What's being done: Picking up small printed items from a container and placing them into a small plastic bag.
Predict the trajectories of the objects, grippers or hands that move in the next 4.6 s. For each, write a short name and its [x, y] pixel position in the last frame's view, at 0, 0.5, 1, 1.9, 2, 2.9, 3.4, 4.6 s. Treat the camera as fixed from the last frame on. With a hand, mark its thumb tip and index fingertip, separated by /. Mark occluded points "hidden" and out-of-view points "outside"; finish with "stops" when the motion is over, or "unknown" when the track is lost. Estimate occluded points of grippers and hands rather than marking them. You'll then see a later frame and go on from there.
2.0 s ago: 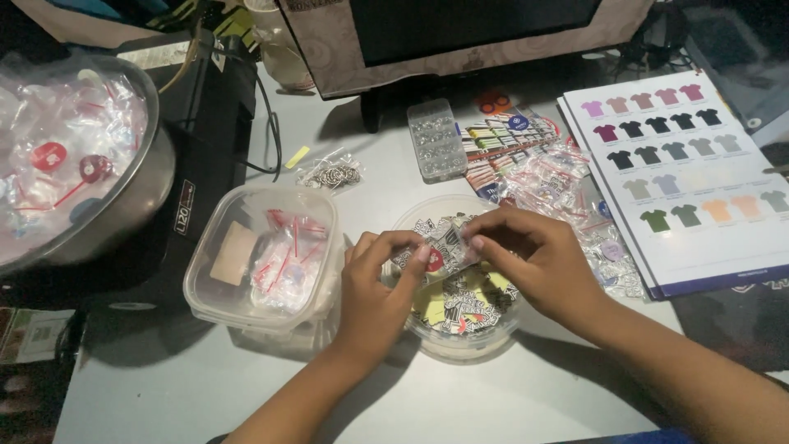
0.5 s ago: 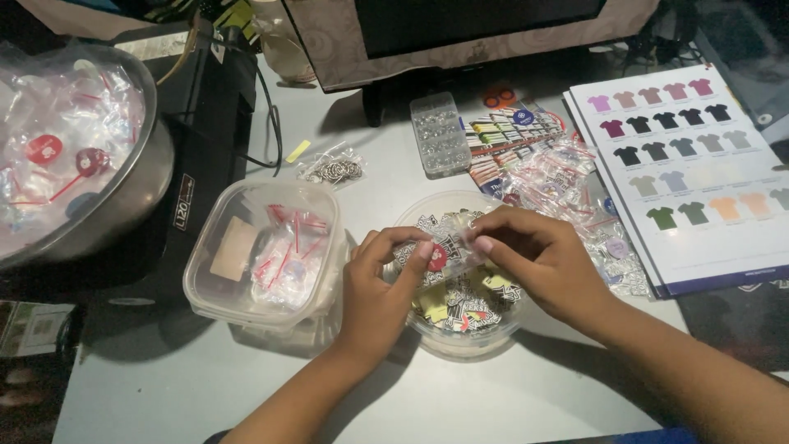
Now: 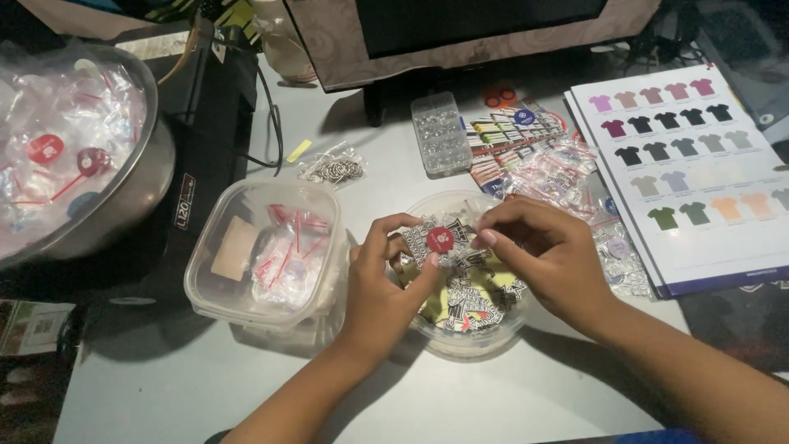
small zip bag with red disc: [444, 241] [443, 237] [442, 230] [445, 236] [446, 236] [450, 238] [558, 181] hidden
left hand: [437, 264]/[420, 230] [433, 260]/[411, 216] [429, 259]/[390, 212] [429, 250]/[419, 236] [427, 249]/[420, 237] [431, 250]/[424, 240] [434, 259]/[436, 258] [242, 251]/[272, 240]
right hand: [482, 237]/[478, 228] [478, 242]/[479, 229] [476, 248]/[479, 238] [481, 235]/[480, 225] [482, 232]/[474, 223] [477, 232]/[469, 227] [582, 166]/[582, 115] [505, 304]/[524, 306]

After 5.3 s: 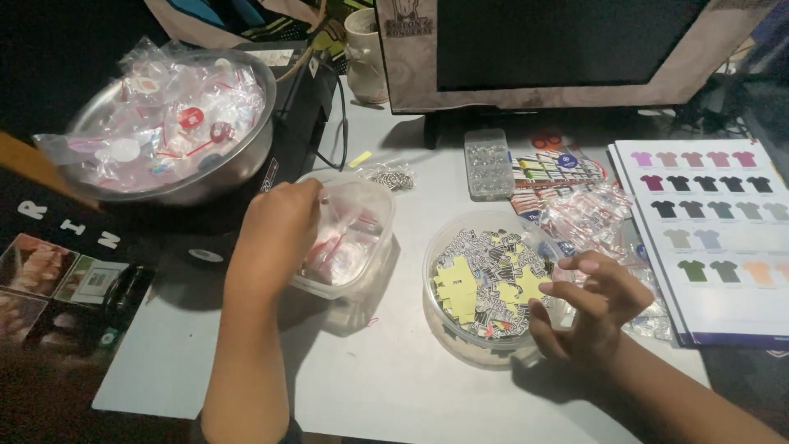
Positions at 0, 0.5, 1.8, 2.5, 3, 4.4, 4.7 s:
small zip bag with blue disc: hidden hidden [351, 220] [414, 217] [503, 261] [508, 252] [512, 244]
small zip bag with pink disc: hidden hidden hidden [409, 216] [482, 260] [486, 272] [482, 279]
left hand: [301, 208]/[304, 215] [320, 238]/[320, 226] [344, 222]/[340, 207] [390, 202]/[388, 208] [467, 242]/[464, 246] [487, 287]/[476, 262] [475, 299]/[470, 283]
right hand: [540, 292]/[552, 290] [537, 290]/[549, 285] [536, 292]/[546, 285] [502, 309]/[520, 267] [530, 261]/[518, 250] [526, 262]/[516, 263] [526, 255]/[517, 236]

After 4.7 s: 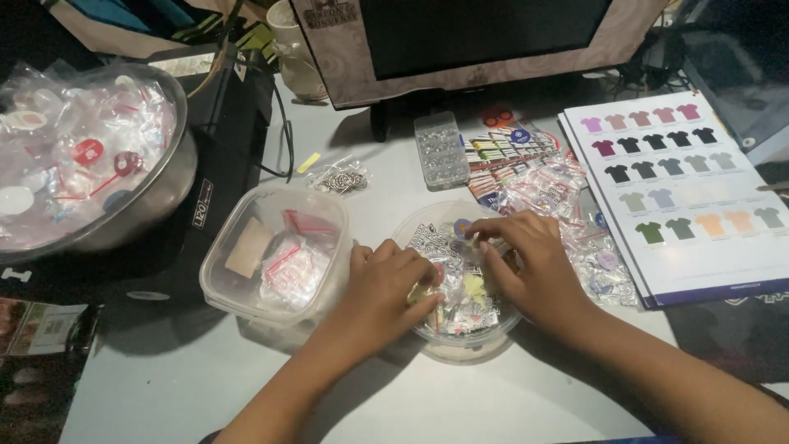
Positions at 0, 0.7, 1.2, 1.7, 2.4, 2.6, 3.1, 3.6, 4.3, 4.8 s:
small zip bag with blue disc: [466, 238] [473, 230] [479, 228] [475, 230] [480, 221] [479, 217] [451, 261] [457, 268] [453, 272] [458, 275]
small zip bag with pink disc: [441, 279] [433, 274] [433, 282] [430, 293] [292, 257] stops
left hand: [437, 301]/[430, 285] [334, 221]/[317, 194] [433, 311]/[418, 290] [419, 298]/[424, 282] [345, 303]/[357, 310] [362, 281]/[381, 278] [480, 296]/[454, 273] [450, 285]/[459, 271] [443, 278]/[432, 286] [464, 291]/[463, 255]
right hand: [482, 248]/[470, 229] [488, 234]/[486, 221] [491, 229]/[491, 224] [486, 231]/[483, 230] [489, 226]/[486, 226] [492, 226]/[490, 219] [469, 274]/[477, 242] [471, 272]/[475, 263] [465, 283]/[475, 285] [470, 280]/[475, 275]

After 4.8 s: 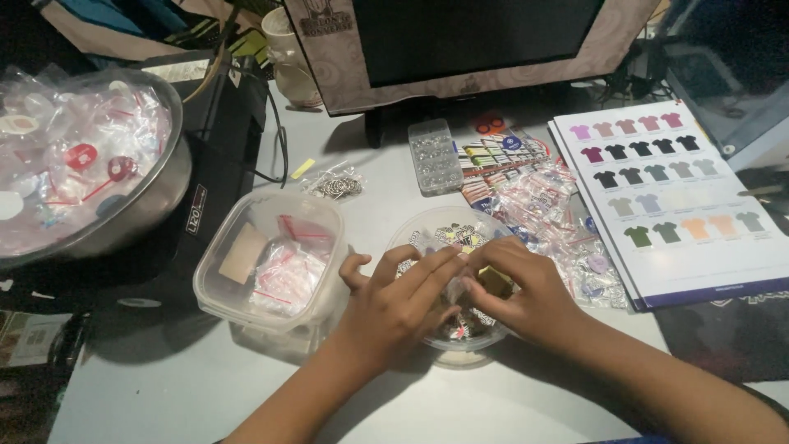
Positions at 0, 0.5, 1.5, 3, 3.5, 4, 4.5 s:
small zip bag with blue disc: [454, 279] [449, 281] [427, 276] [430, 281] [435, 285] [438, 290] [451, 291]
black-and-white printed sticker: hidden hidden hidden [465, 259] [462, 253] [468, 270] [473, 275]
left hand: [460, 295]/[458, 259] [452, 292]/[447, 251] [450, 293]/[440, 246] [447, 295]/[444, 249] [452, 300]/[445, 251] [454, 303]/[451, 255] [467, 306]/[460, 262]
right hand: [465, 284]/[470, 279] [465, 279]/[469, 273] [481, 257]/[470, 248] [474, 255]/[470, 236] [469, 252]/[464, 236] [473, 264]/[484, 249] [469, 285]/[465, 274]

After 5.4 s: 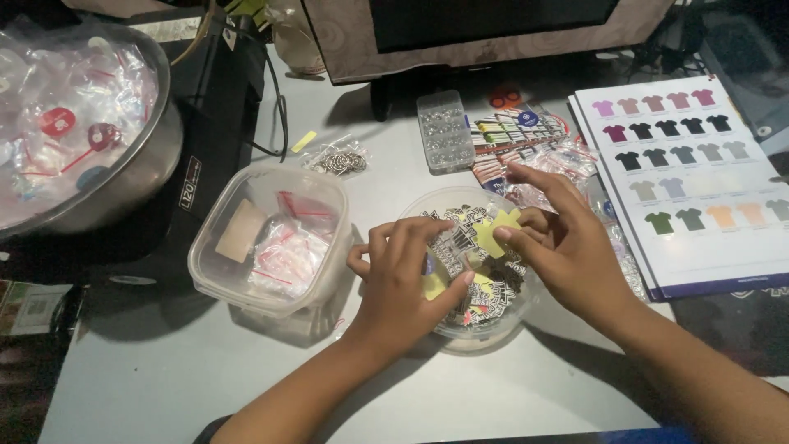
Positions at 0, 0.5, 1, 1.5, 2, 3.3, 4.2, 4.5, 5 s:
small zip bag with blue disc: [444, 257] [442, 257] [454, 258] [462, 258] [472, 268] [479, 282] [436, 254] [438, 252] [444, 255]
black-and-white printed sticker: [497, 232] [485, 230] [497, 243] [499, 253] [494, 256] hidden hidden hidden hidden
left hand: [467, 277]/[452, 228] [466, 278]/[449, 235] [466, 273]/[450, 229] [457, 269]/[464, 236] [470, 273]/[477, 249] [481, 291]/[488, 252] [459, 272]/[441, 221] [457, 271]/[440, 223] [459, 274]/[447, 226]
right hand: [500, 233]/[507, 165] [510, 238]/[499, 229] [485, 255]/[482, 230] [483, 263]/[482, 219] [484, 265]/[480, 252] [487, 270]/[482, 273] [492, 254]/[493, 234] [491, 242]/[494, 233] [485, 248]/[479, 218]

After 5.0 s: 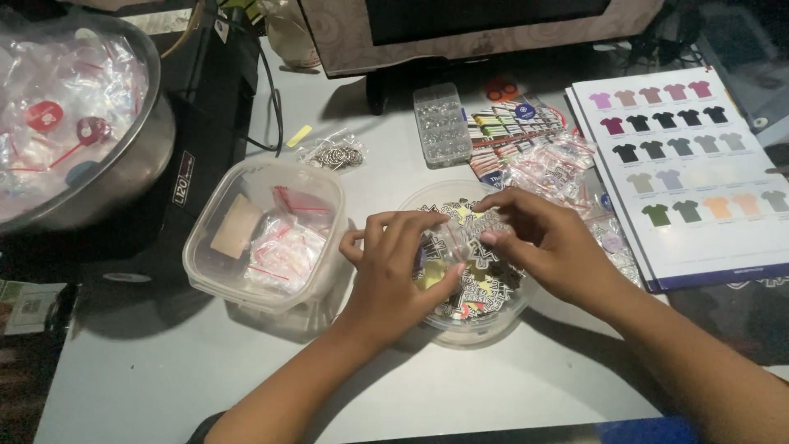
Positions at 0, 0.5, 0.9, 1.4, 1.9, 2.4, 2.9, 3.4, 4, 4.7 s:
small zip bag with blue disc: [441, 249] [450, 246] [463, 260] [466, 258] [456, 242] [457, 241] [456, 244] [458, 246] [461, 256] [462, 266]
black-and-white printed sticker: [485, 234] [485, 239] [485, 253] hidden hidden hidden hidden hidden hidden hidden
black-and-white printed sticker: hidden hidden hidden hidden hidden hidden [503, 243] [487, 232] [492, 237] [491, 245]
left hand: [457, 268]/[444, 219] [447, 265]/[444, 218] [457, 270]/[467, 238] [460, 271]/[470, 236] [446, 262]/[453, 222] [449, 260]/[454, 221] [447, 262]/[455, 225] [446, 262]/[454, 225] [464, 280]/[460, 229] [475, 285]/[468, 238]
right hand: [483, 242]/[477, 211] [486, 253]/[483, 239] [482, 269]/[486, 264] [480, 269]/[477, 260] [492, 240]/[475, 234] [495, 262]/[488, 221] [504, 251]/[483, 207] [490, 233]/[482, 222] [482, 245]/[500, 239] [476, 261]/[490, 257]

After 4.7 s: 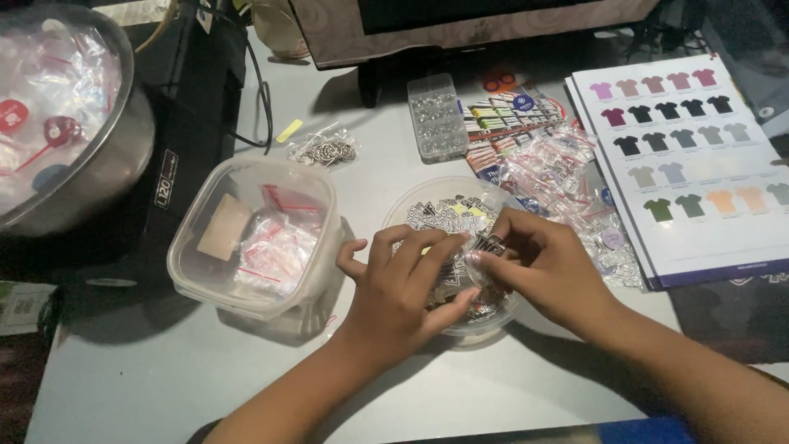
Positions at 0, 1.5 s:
small zip bag with blue disc: [457, 269] [473, 282]
black-and-white printed sticker: [487, 245] [486, 270]
left hand: [470, 288]/[463, 239] [480, 295]/[479, 253]
right hand: [472, 263]/[486, 258] [478, 280]/[487, 280]

